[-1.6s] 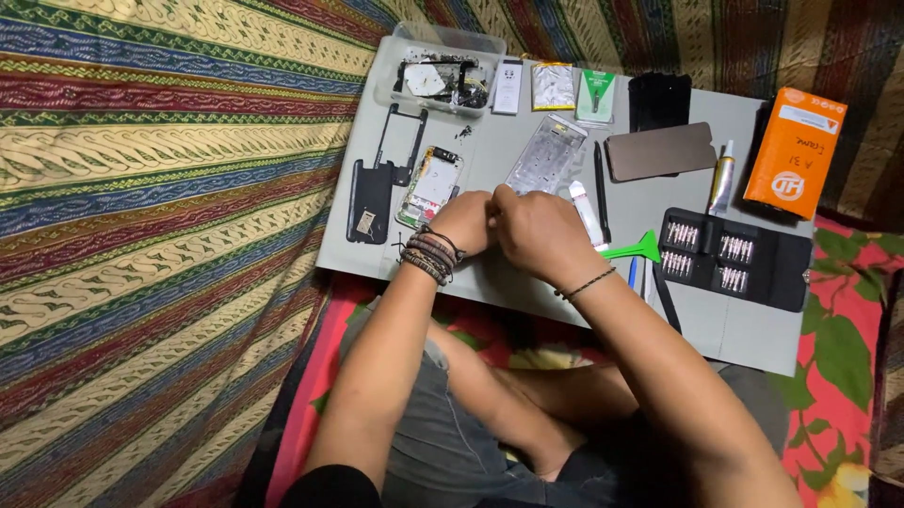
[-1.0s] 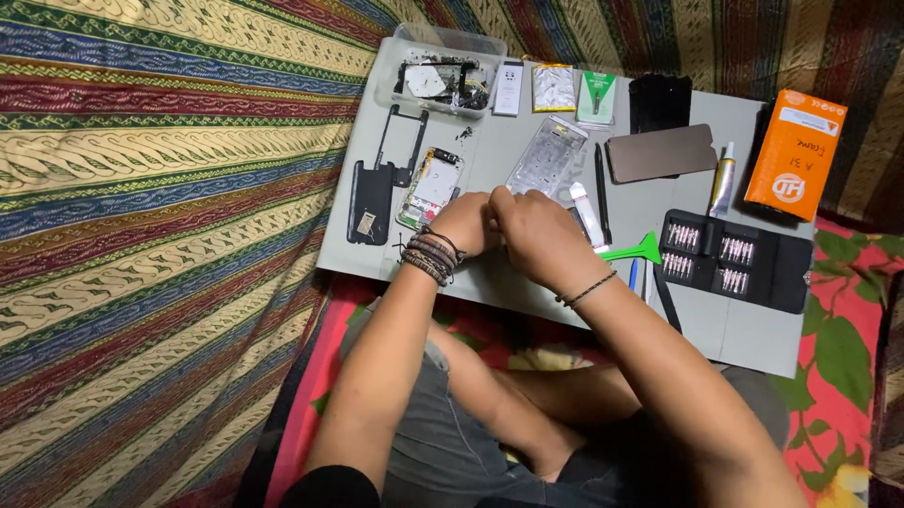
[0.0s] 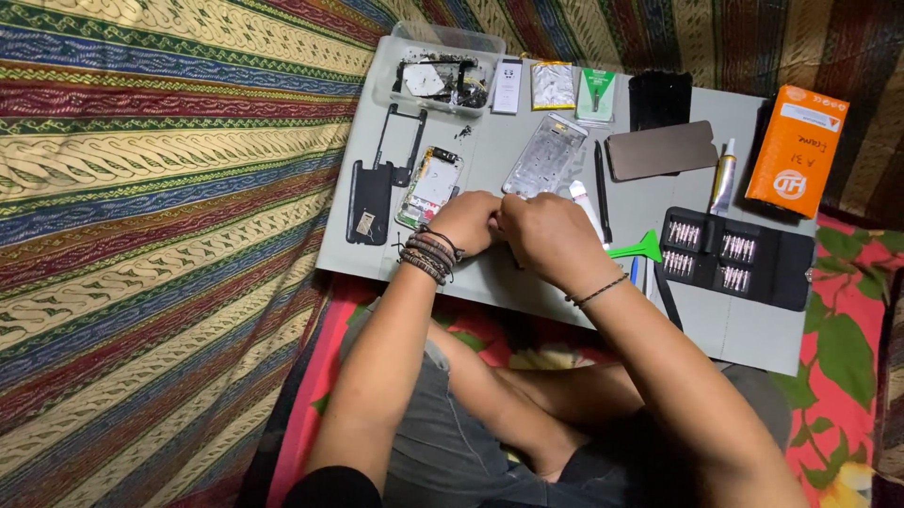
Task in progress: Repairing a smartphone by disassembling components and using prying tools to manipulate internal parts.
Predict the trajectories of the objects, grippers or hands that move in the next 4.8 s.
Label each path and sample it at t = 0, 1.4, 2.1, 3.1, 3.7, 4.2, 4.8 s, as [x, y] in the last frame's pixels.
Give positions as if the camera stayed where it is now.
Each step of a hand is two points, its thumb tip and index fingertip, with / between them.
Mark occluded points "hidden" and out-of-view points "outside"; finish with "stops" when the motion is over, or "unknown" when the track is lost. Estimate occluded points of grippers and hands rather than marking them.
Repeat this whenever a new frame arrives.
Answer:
copper-colored precision screwdriver: hidden hidden hidden [523, 230] [539, 228] [554, 226] [594, 210]
left hand: [494, 224]/[497, 232] [495, 225]/[497, 235] [498, 223]/[498, 233] [498, 232]/[501, 238] [503, 235]/[504, 235] [504, 221]/[503, 229] [522, 179]/[523, 182]
right hand: [519, 223]/[521, 223] [508, 226]/[511, 221] [507, 232]/[507, 227] [532, 234]/[523, 226] [548, 233]/[545, 223] [562, 227]/[558, 219] [601, 223]/[590, 217]

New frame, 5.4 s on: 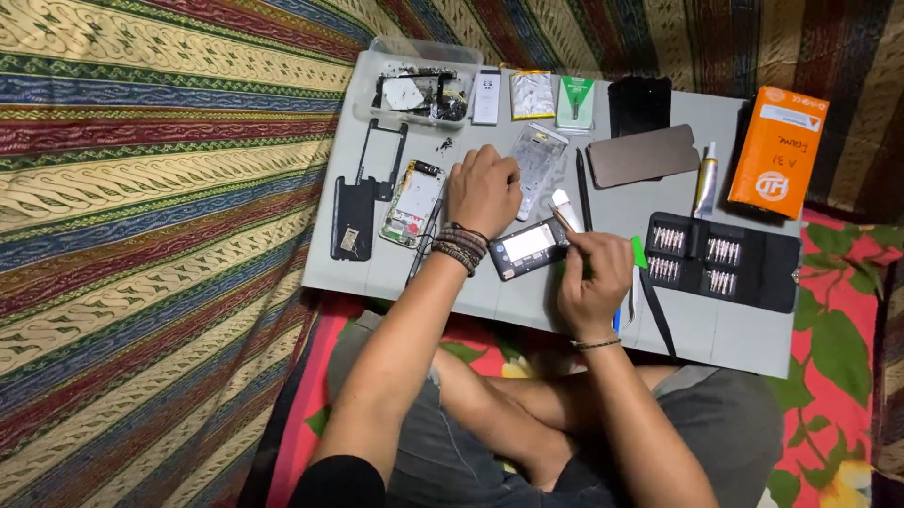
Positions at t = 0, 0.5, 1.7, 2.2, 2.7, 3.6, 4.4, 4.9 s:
copper-colored precision screwdriver: [568, 226] [565, 228] [564, 232] [566, 236] [581, 264] hidden hidden hidden
opened black smartphone with shiny plate: [530, 248] [530, 248] [530, 248] [521, 266] [521, 254] stops
green plastic pry tool: [638, 251] [638, 251] [638, 251] [638, 251] [578, 265] [555, 272] stops
left hand: [513, 184]/[510, 185] [512, 187]/[510, 185] [499, 187]/[497, 185] [513, 232]/[509, 208] [511, 279]/[511, 221] [516, 278]/[511, 230] stops
right hand: [573, 242]/[564, 235] [574, 243]/[565, 237] [571, 247]/[564, 242] [572, 248]/[568, 240] [584, 268]/[583, 264] [574, 255]/[570, 251] [558, 244]/[550, 236] [569, 257]/[559, 245]

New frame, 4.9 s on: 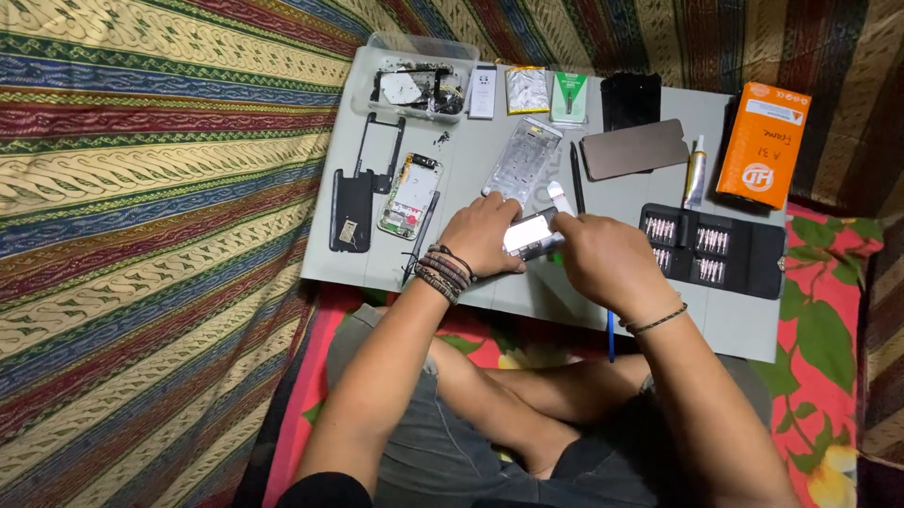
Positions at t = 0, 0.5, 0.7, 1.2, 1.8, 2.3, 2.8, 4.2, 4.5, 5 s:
copper-colored precision screwdriver: hidden hidden hidden hidden [570, 231] [586, 235] [590, 243] [592, 245] [580, 219] [575, 191]
left hand: [519, 266]/[514, 220] [520, 265]/[514, 219] [520, 265]/[514, 219] [520, 265]/[514, 218] [519, 264]/[514, 218] [518, 264]/[514, 218] [518, 265]/[514, 218] [539, 231]/[538, 235] [488, 194]/[491, 198] [485, 184]/[488, 188]
right hand: [573, 246]/[562, 234] [575, 239]/[561, 231] [574, 238]/[565, 230] [573, 242]/[563, 231] [578, 242]/[572, 228] [586, 243]/[584, 229] [592, 242]/[592, 235] [594, 240]/[597, 235] [575, 223]/[574, 209] [577, 196]/[571, 182]

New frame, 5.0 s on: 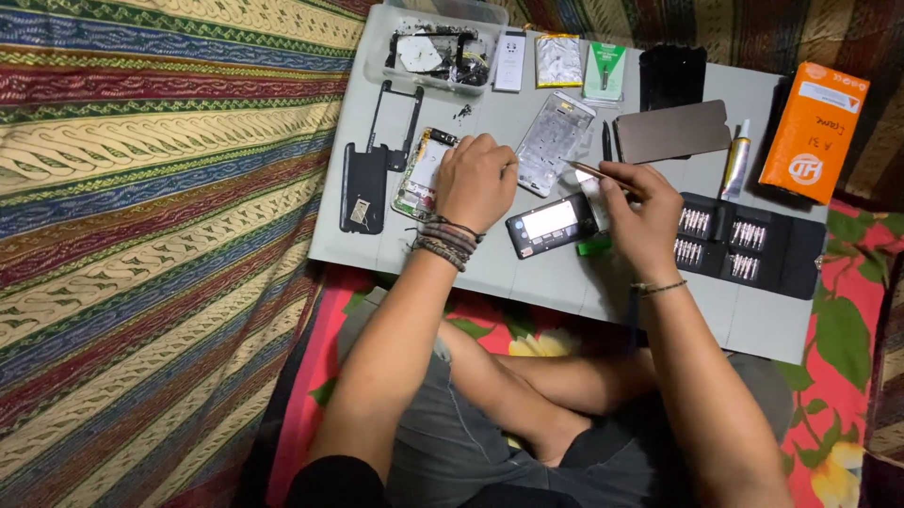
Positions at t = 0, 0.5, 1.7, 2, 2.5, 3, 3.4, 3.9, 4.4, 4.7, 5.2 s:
copper-colored precision screwdriver: [605, 176] [625, 205] [590, 210] [593, 208] [591, 200] hidden hidden hidden hidden hidden hidden
left hand: [508, 165]/[511, 169] [516, 162]/[518, 163] [526, 253]/[522, 212] stops
right hand: [606, 183]/[602, 167] [633, 213]/[633, 197] [593, 214]/[590, 205] [593, 211]/[591, 204] [593, 197]/[591, 198] [574, 185]/[567, 172] [578, 188]/[574, 172] stops

